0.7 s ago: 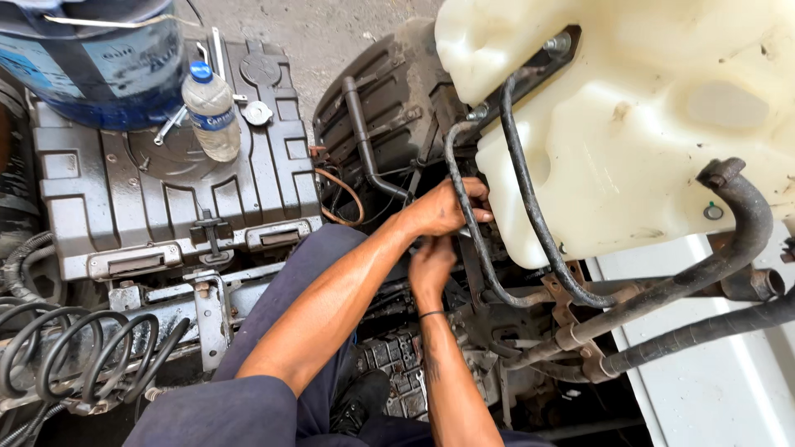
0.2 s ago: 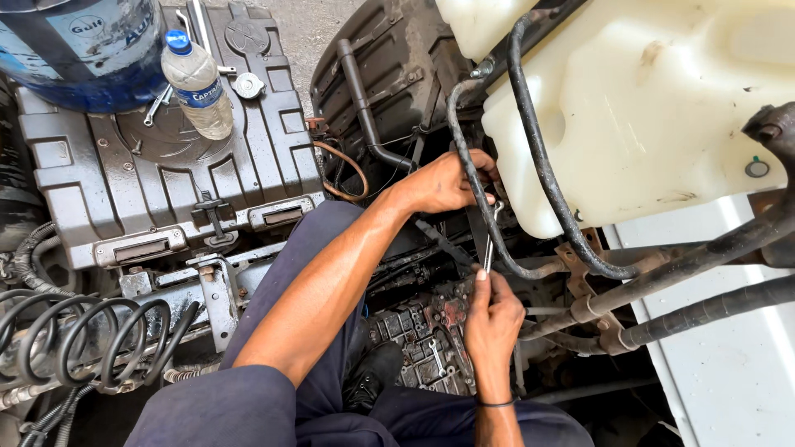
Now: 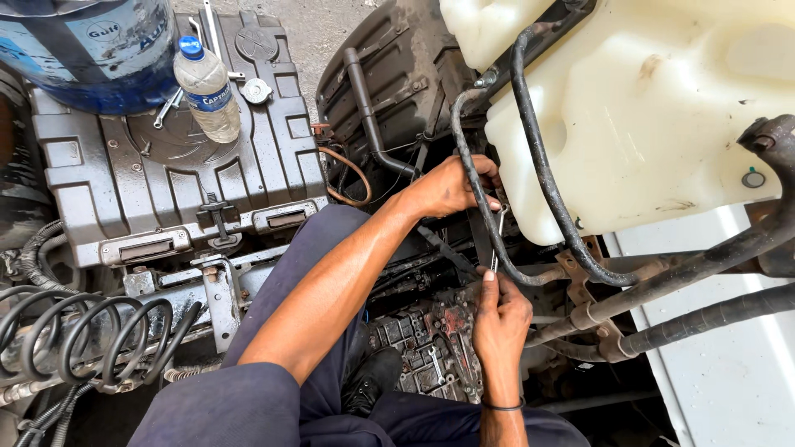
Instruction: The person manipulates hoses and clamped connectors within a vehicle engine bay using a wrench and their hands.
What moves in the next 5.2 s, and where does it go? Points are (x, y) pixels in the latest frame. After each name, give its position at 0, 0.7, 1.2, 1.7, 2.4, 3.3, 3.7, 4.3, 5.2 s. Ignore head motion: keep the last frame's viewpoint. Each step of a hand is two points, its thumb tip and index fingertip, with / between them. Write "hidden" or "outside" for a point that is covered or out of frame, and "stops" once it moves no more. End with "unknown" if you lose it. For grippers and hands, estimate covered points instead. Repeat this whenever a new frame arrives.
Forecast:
L-shaped steel socket wrench: (497, 246) (502, 263) (489, 262) (468, 192) (497, 208) (463, 318) (461, 261) (458, 249) (454, 253)
left hand: (497, 210)/(494, 182) (501, 209)/(492, 185) (503, 199)/(492, 182) (503, 201)/(493, 180) (501, 206)/(491, 184) (505, 208)/(491, 170) (476, 198)/(480, 191) (494, 197)/(492, 192) (494, 203)/(493, 195)
right hand: (489, 272)/(481, 272) (506, 287)/(498, 282) (476, 301)/(474, 294) (442, 170)/(452, 159) (435, 195)/(445, 191) (431, 330)/(426, 320) (432, 293)/(430, 286) (438, 266)/(432, 260) (490, 248)/(494, 230)

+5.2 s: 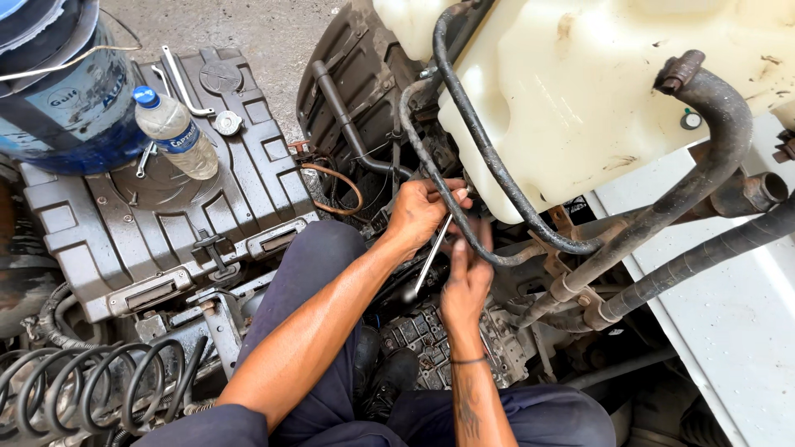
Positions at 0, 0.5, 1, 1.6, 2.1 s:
L-shaped steel socket wrench: (434, 248) (434, 251) (441, 259) (446, 200) (455, 182)
left hand: (463, 192)/(463, 183) (467, 188)/(470, 190) (457, 205)/(465, 207) (445, 209)/(439, 195) (431, 195)/(443, 163)
right hand: (464, 238)/(468, 218) (480, 192)/(477, 195) (476, 190)/(479, 190) (479, 191)/(495, 185) (474, 189)/(495, 178)

